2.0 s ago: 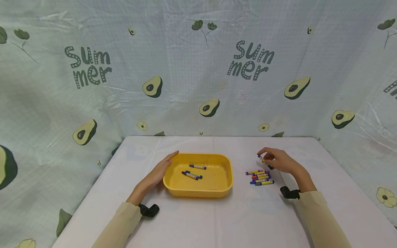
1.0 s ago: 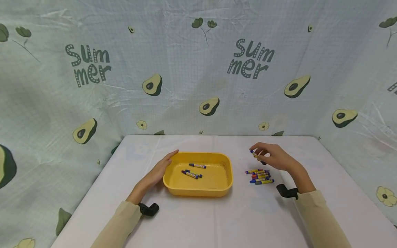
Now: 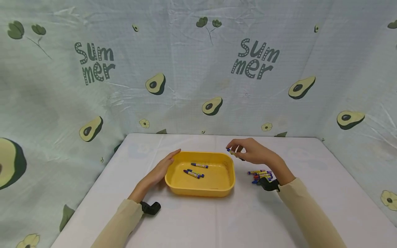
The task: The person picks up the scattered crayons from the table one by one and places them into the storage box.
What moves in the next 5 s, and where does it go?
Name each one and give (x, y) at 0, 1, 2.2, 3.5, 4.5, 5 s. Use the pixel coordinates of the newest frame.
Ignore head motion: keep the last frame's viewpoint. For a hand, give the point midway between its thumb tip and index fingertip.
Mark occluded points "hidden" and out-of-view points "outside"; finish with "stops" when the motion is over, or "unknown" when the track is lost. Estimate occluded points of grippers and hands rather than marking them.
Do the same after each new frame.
dark-tipped crayon with yellow wrapper: (235, 154) (204, 163) (200, 171) stops
right hand: (227, 153) (196, 163) (194, 165) (252, 162) (251, 168) (252, 169)

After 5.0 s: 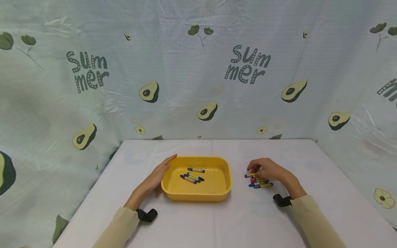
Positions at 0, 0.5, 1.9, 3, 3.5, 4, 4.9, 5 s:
pink crayon with yellow wrapper: (253, 175) (254, 176) (252, 172) (232, 161) (210, 160) (196, 170) (193, 178) (193, 178)
right hand: (248, 173) (249, 176) (246, 170) (226, 160) (204, 160) (190, 169) (189, 174) (189, 173)

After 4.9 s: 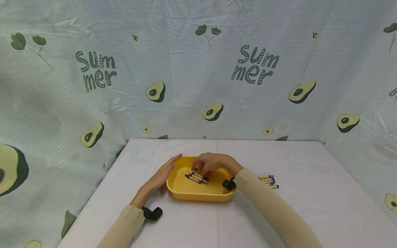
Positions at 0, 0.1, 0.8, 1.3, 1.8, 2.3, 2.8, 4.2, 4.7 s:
right hand: (195, 173) (195, 173) (207, 166) (232, 164) (253, 172) (257, 175) (258, 178) (257, 175) (257, 173)

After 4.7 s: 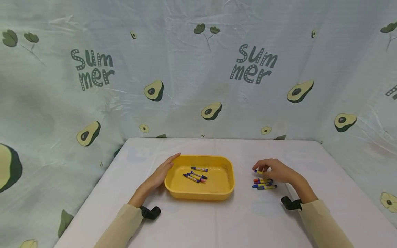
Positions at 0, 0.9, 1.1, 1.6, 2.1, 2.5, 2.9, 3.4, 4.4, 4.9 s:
light purple crayon with yellow wrapper: (262, 173) (239, 161) (230, 160) (211, 164) (201, 172) (198, 176) stops
right hand: (255, 172) (231, 160) (223, 159) (203, 164) (192, 171) (191, 173) (193, 171) (209, 167) (248, 173) (251, 175)

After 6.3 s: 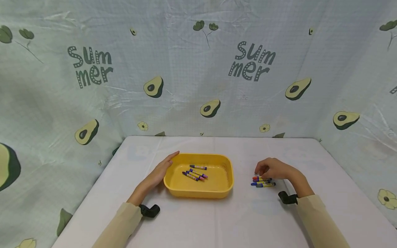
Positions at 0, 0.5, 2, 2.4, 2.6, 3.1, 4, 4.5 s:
red crayon with yellow wrapper: (261, 178) (262, 178) (261, 171) (253, 169) (247, 165) (225, 158) (202, 170) (199, 173)
right hand: (256, 177) (258, 178) (252, 169) (244, 166) (237, 164) (216, 157) (194, 169) (192, 171)

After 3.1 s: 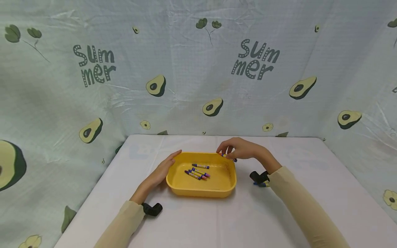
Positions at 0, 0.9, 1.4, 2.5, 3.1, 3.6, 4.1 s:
red crayon with yellow wrapper: (228, 157) (205, 169) (201, 172) stops
right hand: (219, 156) (197, 167) (195, 170) (198, 165) (218, 159) (240, 163) (253, 170)

